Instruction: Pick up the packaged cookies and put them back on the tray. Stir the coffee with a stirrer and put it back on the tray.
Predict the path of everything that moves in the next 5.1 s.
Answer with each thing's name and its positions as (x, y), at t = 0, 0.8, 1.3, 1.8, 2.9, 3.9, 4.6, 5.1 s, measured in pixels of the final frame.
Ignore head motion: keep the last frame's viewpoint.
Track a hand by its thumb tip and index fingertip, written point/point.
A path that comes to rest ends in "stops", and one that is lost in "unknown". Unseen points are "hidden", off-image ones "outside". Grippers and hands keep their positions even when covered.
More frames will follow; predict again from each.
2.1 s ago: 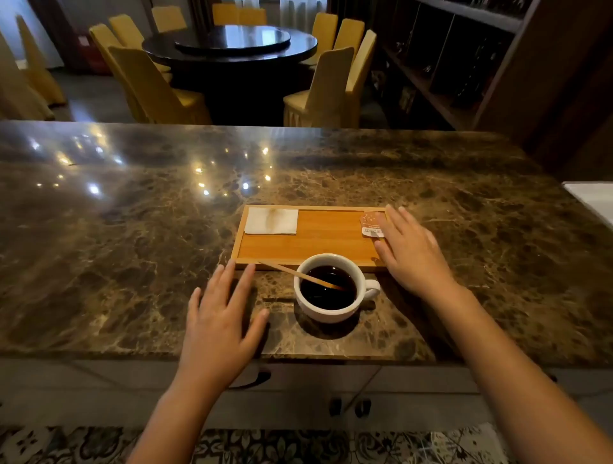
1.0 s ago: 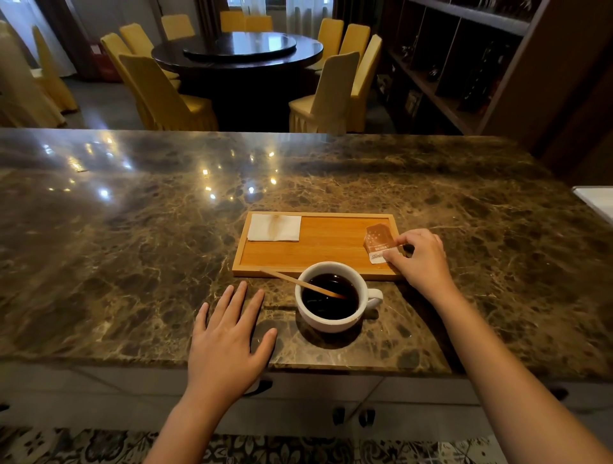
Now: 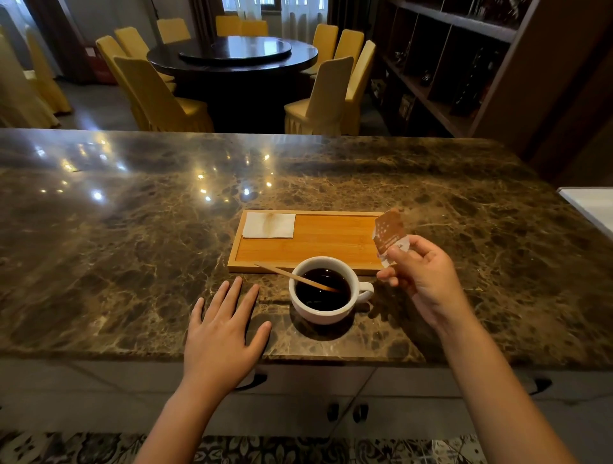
brown and white cookie packet: (390, 236) (339, 255) (373, 235) (373, 233) (367, 228) hidden (368, 229) (368, 229)
wooden stirrer: (296, 277) (296, 277) (296, 277) (296, 277) (296, 277) (348, 258) (360, 272) (340, 280)
right hand: (386, 248)/(387, 243) (355, 249)/(340, 234) (385, 233)/(382, 234) (383, 233)/(389, 235) (365, 236)/(360, 227) (349, 239)/(350, 238) (365, 270)/(361, 270) (350, 280)/(343, 275)

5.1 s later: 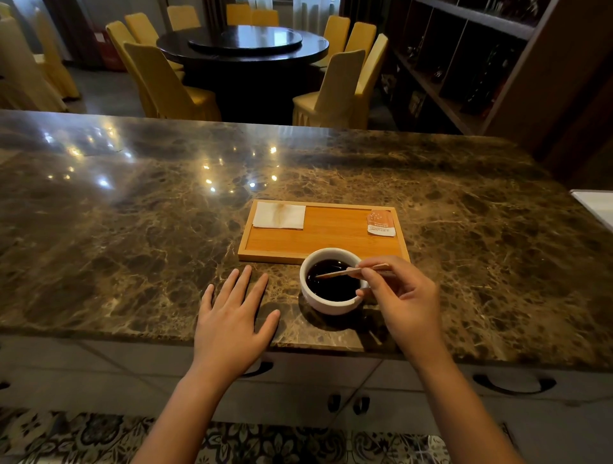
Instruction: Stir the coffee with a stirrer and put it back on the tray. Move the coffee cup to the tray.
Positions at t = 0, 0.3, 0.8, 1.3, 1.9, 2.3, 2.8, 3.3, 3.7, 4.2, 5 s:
wooden stirrer: (351, 272) (368, 271) (347, 273) (369, 284) (370, 281) (374, 268) (402, 214) (307, 175) (279, 211) (272, 235) (275, 235)
right hand: (363, 271)/(355, 266) (374, 276)/(370, 270) (360, 273)/(354, 267) (377, 278)/(370, 278) (374, 280)/(369, 277) (400, 255)/(394, 249) (424, 194)/(417, 187) (313, 170)/(309, 161) (280, 212)/(275, 208) (275, 248)/(272, 237) (376, 273)/(364, 267)

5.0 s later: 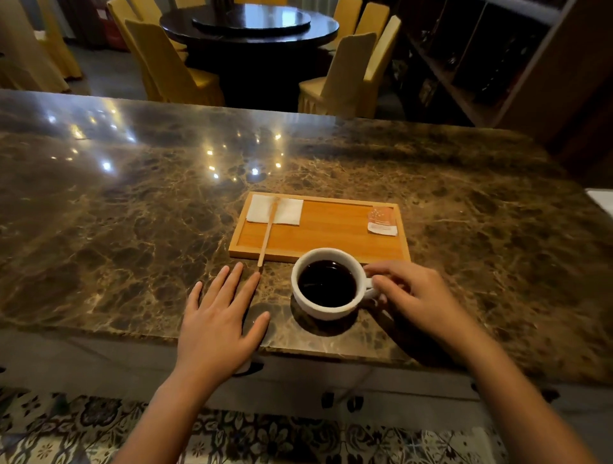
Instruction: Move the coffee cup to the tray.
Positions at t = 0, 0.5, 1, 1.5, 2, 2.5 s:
white coffee cup: (329, 283) (329, 285) (338, 257) (342, 201) (336, 205) (337, 204)
right hand: (373, 277)/(361, 269) (366, 281)/(363, 294) (379, 249)/(372, 265) (378, 197)/(369, 210) (371, 200)/(364, 215) (370, 198)/(364, 209)

